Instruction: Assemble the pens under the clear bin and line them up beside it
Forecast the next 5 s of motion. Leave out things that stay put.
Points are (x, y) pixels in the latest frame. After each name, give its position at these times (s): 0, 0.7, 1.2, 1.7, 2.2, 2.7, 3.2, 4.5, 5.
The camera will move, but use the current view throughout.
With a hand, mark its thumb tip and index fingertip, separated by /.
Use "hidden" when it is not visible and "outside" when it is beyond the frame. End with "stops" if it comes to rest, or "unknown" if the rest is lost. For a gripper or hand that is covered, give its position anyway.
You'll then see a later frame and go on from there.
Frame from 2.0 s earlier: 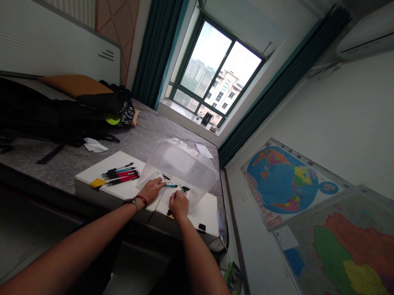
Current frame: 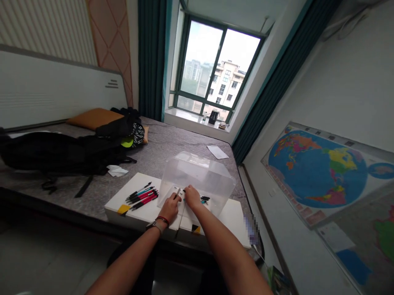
left hand: (174, 204)/(181, 201) (178, 204)/(184, 200) (178, 204)/(184, 202) (179, 203)/(184, 200) (183, 203)/(186, 194) (185, 207)/(188, 204) (186, 208)/(187, 206) (185, 212)/(186, 209) (185, 214)/(185, 211)
right hand: (186, 193)/(185, 193) (190, 191)/(187, 190) (187, 190)/(186, 190) (185, 189)/(184, 190) (187, 200)/(186, 199) (190, 206)/(189, 204) (197, 207)/(197, 205) (195, 210)/(194, 208) (194, 212)/(194, 209)

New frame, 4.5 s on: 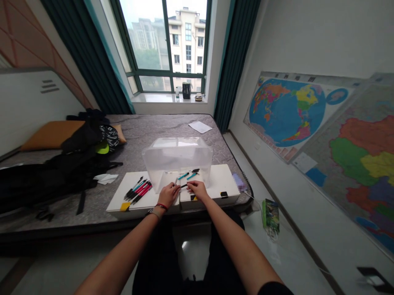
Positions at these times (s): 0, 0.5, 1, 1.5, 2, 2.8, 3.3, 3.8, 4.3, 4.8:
right hand: (187, 185)/(187, 184) (186, 186)/(187, 184) (187, 184)/(189, 192) stops

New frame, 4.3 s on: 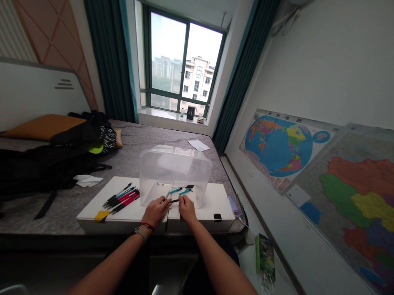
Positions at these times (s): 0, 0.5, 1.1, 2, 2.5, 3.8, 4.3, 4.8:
black pen grip section: (175, 201) (175, 201) (175, 201) (170, 196) stops
right hand: (181, 197)/(180, 204) (181, 197)/(180, 204) (181, 198)/(179, 205) (178, 184)/(176, 184) (174, 186)/(172, 186) (177, 195)/(176, 193) stops

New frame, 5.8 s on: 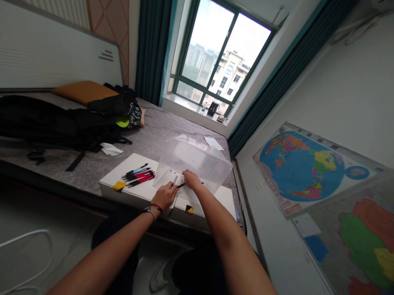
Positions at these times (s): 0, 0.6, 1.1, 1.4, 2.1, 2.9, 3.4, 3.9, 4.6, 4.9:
black pen grip section: (181, 185) (181, 186) (182, 185) (181, 187) (182, 187) (183, 187) (182, 187) (182, 186) (172, 176) (172, 177)
white pen barrel: (175, 180) (175, 180) (176, 180) (176, 181) (177, 181) (177, 183) (177, 182) (176, 181) (163, 174) (162, 174)
left hand: (178, 190)/(178, 188) (178, 190)/(178, 188) (179, 190)/(178, 188) (179, 190)/(178, 188) (180, 191)/(180, 188) (180, 192)/(180, 188) (180, 192)/(179, 189) (179, 190)/(181, 185) (170, 182)/(172, 181) (171, 182)/(171, 181)
right hand: (186, 177)/(183, 176) (196, 185)/(195, 182) (193, 186)/(193, 181) (195, 184)/(191, 184) (193, 185)/(189, 184) (194, 185)/(192, 184) (193, 185)/(190, 185) (201, 182)/(193, 182) (190, 185)/(189, 186) (188, 185)/(188, 190)

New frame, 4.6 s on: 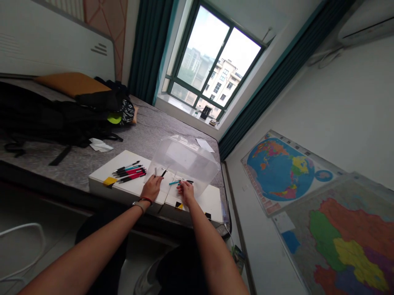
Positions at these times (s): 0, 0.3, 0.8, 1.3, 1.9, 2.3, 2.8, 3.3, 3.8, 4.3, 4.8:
black pen grip section: (164, 173) (164, 174) (165, 174) (168, 176) (168, 177) (168, 177) (169, 177) (170, 178) (171, 179) (168, 176) (172, 175)
white pen barrel: (155, 171) (154, 171) (157, 170) (160, 173) (161, 173) (161, 172) (161, 172) (163, 173) (165, 175) hidden hidden
teal pen barrel: (174, 183) (174, 183) (174, 183) (174, 183) (175, 177) (191, 169) (182, 183) (183, 184) (182, 185) (182, 186) (176, 183)
thin ink refill: (182, 186) (179, 189) (178, 187) hidden hidden hidden hidden hidden hidden hidden (176, 168)
left hand: (161, 178)/(163, 178) (162, 179)/(162, 179) (164, 180)/(164, 180) (165, 180)/(164, 180) (166, 181)/(165, 181) (166, 180)/(165, 180) (167, 181)/(166, 181) (168, 182)/(167, 181) (169, 183)/(167, 182) (166, 180)/(166, 178) (170, 179)/(170, 180)
right hand: (181, 182)/(180, 183) (179, 183)/(179, 188) (178, 183)/(178, 188) (180, 180)/(180, 180) (179, 178)/(176, 177) (190, 169)/(191, 168) (188, 180)/(185, 181) (189, 180)/(187, 180) (188, 182)/(187, 178) (188, 181)/(188, 179) (181, 177)/(180, 179)

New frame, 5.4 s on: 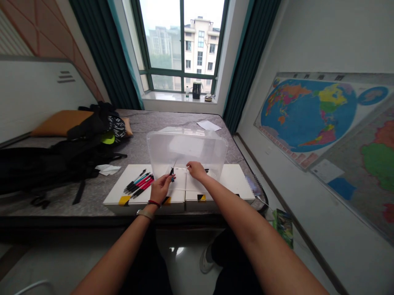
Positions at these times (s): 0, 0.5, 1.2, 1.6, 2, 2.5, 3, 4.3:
black pen grip section: (172, 171) (170, 173) (172, 174) (171, 174) (167, 174) (169, 174) (171, 175) (177, 179)
right hand: (187, 168)/(185, 168) (186, 173)/(185, 173) (186, 172)/(184, 173) (185, 175)/(184, 173) (181, 176)/(181, 175) (176, 183)/(172, 179) (174, 180)/(171, 177) (178, 164)/(175, 166)

